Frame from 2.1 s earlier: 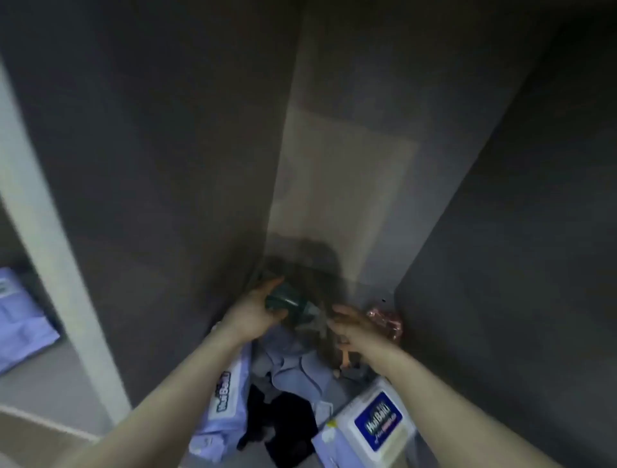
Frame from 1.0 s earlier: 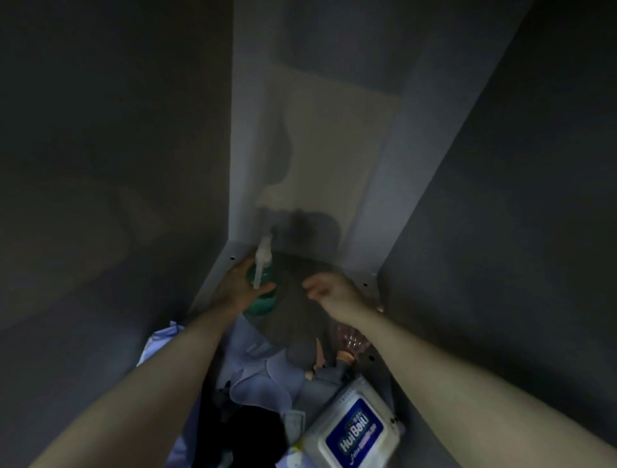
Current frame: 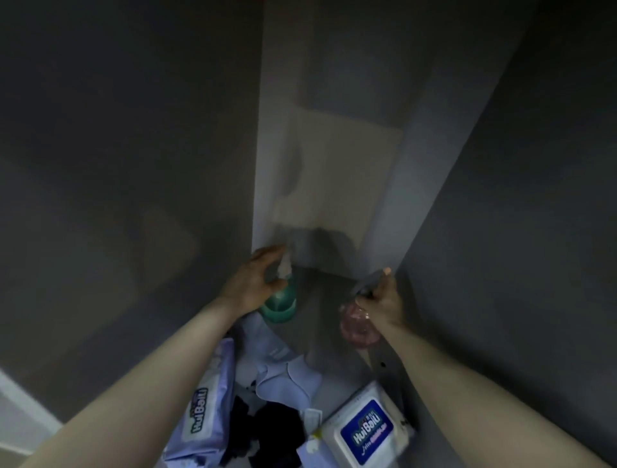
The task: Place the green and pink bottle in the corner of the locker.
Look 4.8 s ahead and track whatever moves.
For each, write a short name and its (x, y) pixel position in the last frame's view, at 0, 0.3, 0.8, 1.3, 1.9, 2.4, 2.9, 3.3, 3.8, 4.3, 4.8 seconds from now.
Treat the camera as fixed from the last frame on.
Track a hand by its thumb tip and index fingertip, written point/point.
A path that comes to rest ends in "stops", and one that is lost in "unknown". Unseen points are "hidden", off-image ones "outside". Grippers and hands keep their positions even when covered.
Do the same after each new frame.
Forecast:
pink spray bottle with grey trigger: (360, 323) (344, 325) (347, 329) stops
left hand: (283, 281)/(283, 244) (283, 276)/(281, 239) (328, 340)/(323, 287) outside outside outside outside outside outside outside outside
right hand: (359, 297)/(374, 280) (344, 305)/(362, 283) (362, 341)/(386, 275) outside outside outside outside outside outside outside outside

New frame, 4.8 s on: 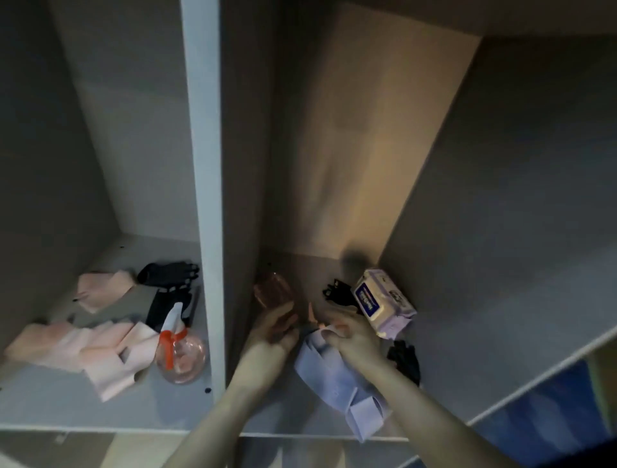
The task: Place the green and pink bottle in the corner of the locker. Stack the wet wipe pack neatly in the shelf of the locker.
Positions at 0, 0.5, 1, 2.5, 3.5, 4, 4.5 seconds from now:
pink spray bottle with orange nozzle: (275, 292) (289, 291) (289, 288) (264, 375) hidden hidden hidden
left hand: (294, 334)/(299, 302) (285, 310)/(282, 284) (283, 298)/(282, 278) outside unknown
right hand: (323, 337)/(318, 319) (303, 326)/(292, 307) (279, 323)/(283, 300) outside/(131, 449) unknown

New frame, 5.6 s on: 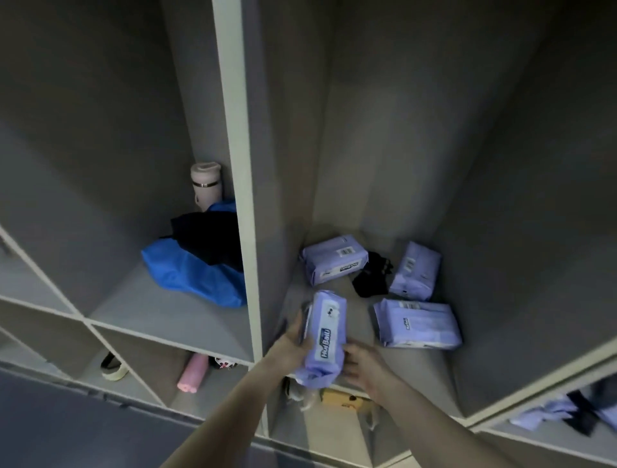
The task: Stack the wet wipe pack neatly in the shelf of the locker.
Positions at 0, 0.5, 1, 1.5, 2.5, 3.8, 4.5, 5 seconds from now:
purple wet wipe pack: (323, 338) (306, 329) (296, 323) (294, 325) (293, 311) stops
purple wet wipe pack: (416, 324) (416, 324) (408, 322) (399, 340) (334, 331) stops
purple wet wipe pack: (334, 259) (334, 259) (334, 259) (334, 259) (334, 259) (322, 258) (341, 250) (375, 340)
left hand: (320, 337)/(303, 311) (300, 336)/(309, 315) (313, 331)/(322, 301) (311, 340)/(315, 308) (315, 352)/(313, 306) (334, 337)/(336, 320) (326, 335)/(331, 315) (323, 335)/(330, 307)
right hand: (333, 346)/(327, 344) (305, 351)/(311, 332) (406, 350)/(405, 292) (393, 347)/(404, 319) (330, 344)/(340, 321) (332, 274)/(325, 237) (346, 264)/(349, 239) (378, 330)/(374, 331)

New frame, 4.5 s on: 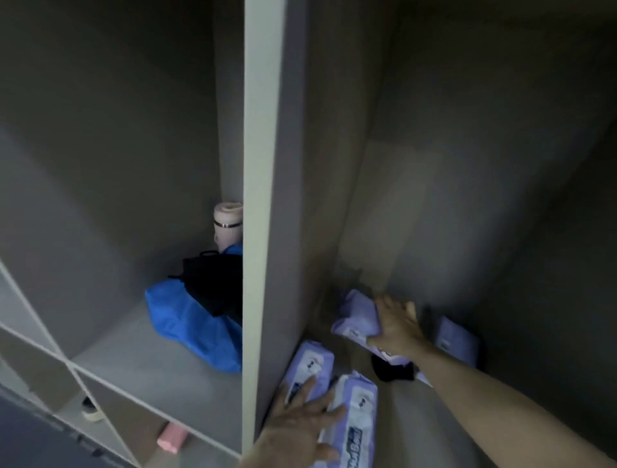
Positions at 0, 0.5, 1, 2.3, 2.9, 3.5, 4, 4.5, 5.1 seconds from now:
purple wet wipe pack: (364, 325) (397, 454) (400, 449) (399, 436) stops
purple wet wipe pack: (454, 343) (454, 343) (454, 343) (448, 367) (446, 424) outside outside stops
left hand: (336, 439)/(344, 408) (332, 436)/(345, 396) (335, 440)/(351, 420) (356, 425)/(361, 374) (352, 420)/(361, 377) (348, 422)/(358, 380) outside outside outside
right hand: (368, 341)/(373, 308) (402, 437)/(396, 437) (405, 415)/(404, 412) (428, 382)/(467, 361) (433, 432)/(448, 408) outside/(470, 460) outside outside outside

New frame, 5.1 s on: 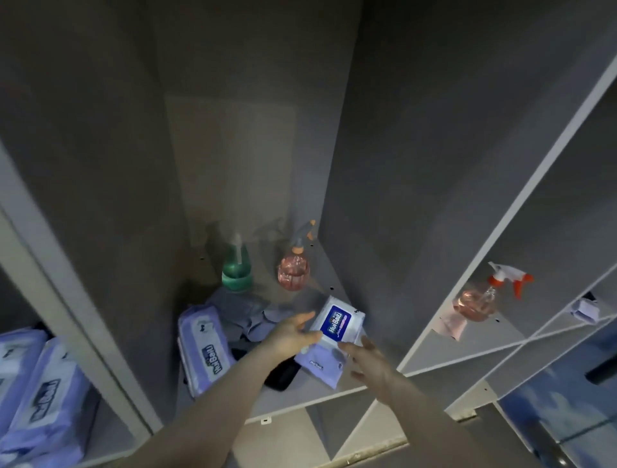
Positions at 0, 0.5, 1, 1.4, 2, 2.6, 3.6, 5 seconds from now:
purple wet wipe pack with white lid: (331, 339) (332, 338) (295, 371) outside (64, 361) (78, 348) (107, 366) (110, 373)
left hand: (321, 334)/(314, 313) (320, 341)/(314, 318) (298, 385)/(257, 321) outside outside/(19, 407) (28, 433)/(64, 397) (22, 424)/(61, 395) (162, 427)/(165, 384)
right hand: (337, 347)/(339, 338) (336, 343)/(332, 352) (265, 446)/(314, 368) outside (54, 384)/(71, 327) (78, 374)/(71, 320) (94, 406)/(95, 354) (205, 377)/(221, 329)

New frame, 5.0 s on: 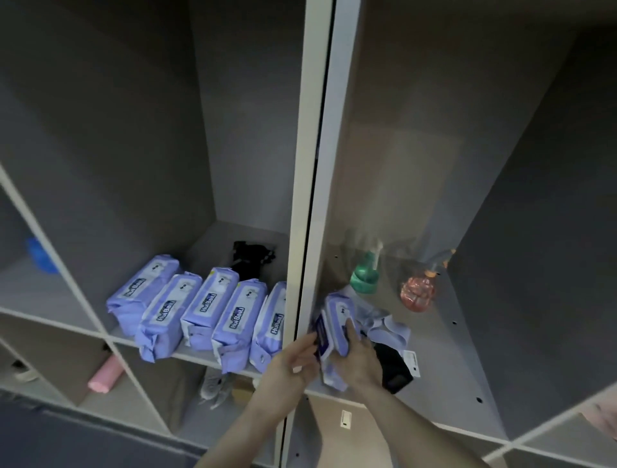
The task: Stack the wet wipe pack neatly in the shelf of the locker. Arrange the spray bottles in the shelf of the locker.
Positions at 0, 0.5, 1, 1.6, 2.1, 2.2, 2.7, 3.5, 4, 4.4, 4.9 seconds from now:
purple wet wipe pack with white lid: (336, 336) (328, 420) (136, 348) (108, 241) (109, 247) (108, 248) (97, 253) hidden hidden hidden hidden
left hand: (311, 369)/(316, 339) (335, 385)/(324, 358) (151, 323)/(159, 296) (111, 219)/(128, 241) (119, 226)/(134, 250) (124, 231)/(136, 255) (187, 303)/(197, 291) (450, 449)/(450, 421) (420, 358)/(431, 342) (404, 285)/(402, 272) (397, 240)/(364, 232)
right hand: (331, 352)/(349, 319) (337, 436)/(353, 386) (143, 373)/(187, 314) (112, 271)/(122, 260) (127, 270)/(135, 250) (124, 272)/(133, 252) (197, 337)/(221, 298) outside (528, 436)/(526, 409) (498, 347)/(478, 332) (446, 270)/(448, 260)

